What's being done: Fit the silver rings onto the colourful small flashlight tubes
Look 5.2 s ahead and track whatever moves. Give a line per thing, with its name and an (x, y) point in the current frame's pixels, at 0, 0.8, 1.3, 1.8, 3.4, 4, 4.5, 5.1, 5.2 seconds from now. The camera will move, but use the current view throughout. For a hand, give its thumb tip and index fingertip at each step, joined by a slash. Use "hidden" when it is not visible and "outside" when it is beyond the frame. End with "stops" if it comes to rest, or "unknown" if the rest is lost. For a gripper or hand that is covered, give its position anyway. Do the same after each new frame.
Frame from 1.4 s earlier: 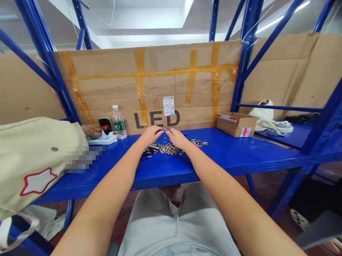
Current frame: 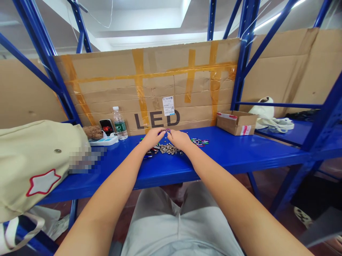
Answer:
left hand: (166, 132)/(169, 131) (169, 137)/(171, 136) (168, 136)/(169, 135) (171, 135)/(169, 141) unknown
right hand: (168, 134)/(170, 136) (175, 126)/(170, 132) (190, 127)/(190, 132) (171, 129)/(171, 138) (187, 133)/(183, 131) (181, 133)/(177, 133) (167, 129)/(168, 127) (168, 140)/(164, 134) (166, 140)/(164, 136)

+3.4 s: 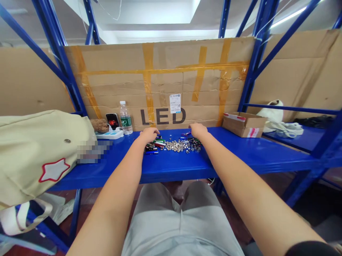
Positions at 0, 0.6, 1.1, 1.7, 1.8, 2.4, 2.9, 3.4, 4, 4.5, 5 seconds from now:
right hand: (193, 131)/(189, 129) (187, 131)/(183, 131) (174, 127)/(175, 125) (174, 137)/(170, 131) (172, 137)/(170, 133) (173, 135)/(179, 142) (176, 132)/(178, 139) (196, 124)/(195, 129) (177, 128)/(179, 139) (176, 129)/(176, 137) (177, 129)/(179, 136)

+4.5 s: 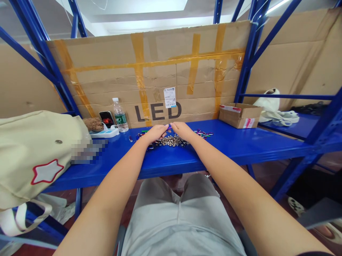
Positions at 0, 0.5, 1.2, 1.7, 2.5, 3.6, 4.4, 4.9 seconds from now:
purple flashlight tube: (168, 127) (168, 127) (168, 129) (168, 129) (161, 132) (153, 133) hidden hidden
left hand: (170, 125)/(168, 134) (169, 126)/(165, 132) (171, 129)/(167, 134) (170, 127)/(167, 134) (167, 136)/(167, 135) (149, 136)/(154, 135) (154, 133)/(156, 134) (155, 133)/(157, 134)
right hand: (170, 124)/(171, 131) (171, 123)/(173, 131) (171, 124)/(173, 133) (170, 124)/(173, 133) (171, 129)/(175, 136) (180, 127)/(182, 131) (181, 132)/(183, 133) (181, 131)/(182, 132)

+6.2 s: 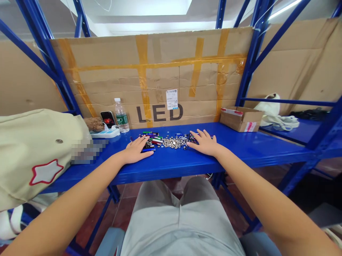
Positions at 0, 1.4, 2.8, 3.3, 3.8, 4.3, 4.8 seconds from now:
left hand: (153, 152)/(148, 137) (160, 149)/(157, 150) (170, 143)/(169, 141) (168, 144)/(169, 142) (169, 143)/(170, 142) (166, 142)/(167, 142) (166, 144)/(167, 143)
right hand: (187, 142)/(191, 131) (180, 146)/(177, 142) (178, 150)/(176, 148) (171, 136)/(171, 136) (169, 140)/(168, 139) (174, 146)/(173, 145) (174, 147)/(173, 147)

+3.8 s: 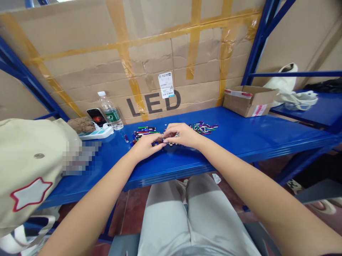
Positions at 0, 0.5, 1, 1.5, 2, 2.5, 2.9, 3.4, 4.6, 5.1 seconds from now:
right hand: (165, 141)/(164, 139) (172, 145)/(171, 144) (172, 145)/(171, 145) (165, 137)/(165, 138) (173, 135)/(171, 135) (176, 142)/(175, 142) (175, 143)/(174, 142) (172, 144)/(171, 143) (180, 143)/(182, 141) (170, 144)/(167, 141)

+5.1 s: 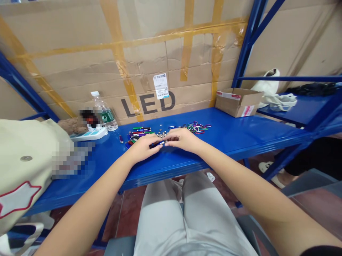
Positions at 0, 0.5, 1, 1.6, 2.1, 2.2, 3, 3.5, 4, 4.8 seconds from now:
blue flashlight tube: (162, 143) (163, 145) (160, 141) (159, 141) (163, 139) (163, 138) (160, 139) (161, 142) (164, 132) (162, 134)
left hand: (162, 145)/(167, 142) (164, 147)/(169, 146) (163, 142)/(166, 140) (161, 143)/(165, 139) (162, 141)/(164, 137) (161, 139)/(164, 136) (162, 141)/(165, 137) (162, 143)/(166, 140) (161, 136)/(164, 133) (162, 137)/(163, 134)
right hand: (166, 144)/(162, 140) (165, 149)/(156, 138) (162, 142)/(162, 131) (163, 143)/(165, 145) (164, 138)/(168, 143) (164, 136)/(168, 142) (164, 139)/(167, 140) (163, 142)/(169, 146) (163, 129)/(170, 140) (161, 129)/(166, 140)

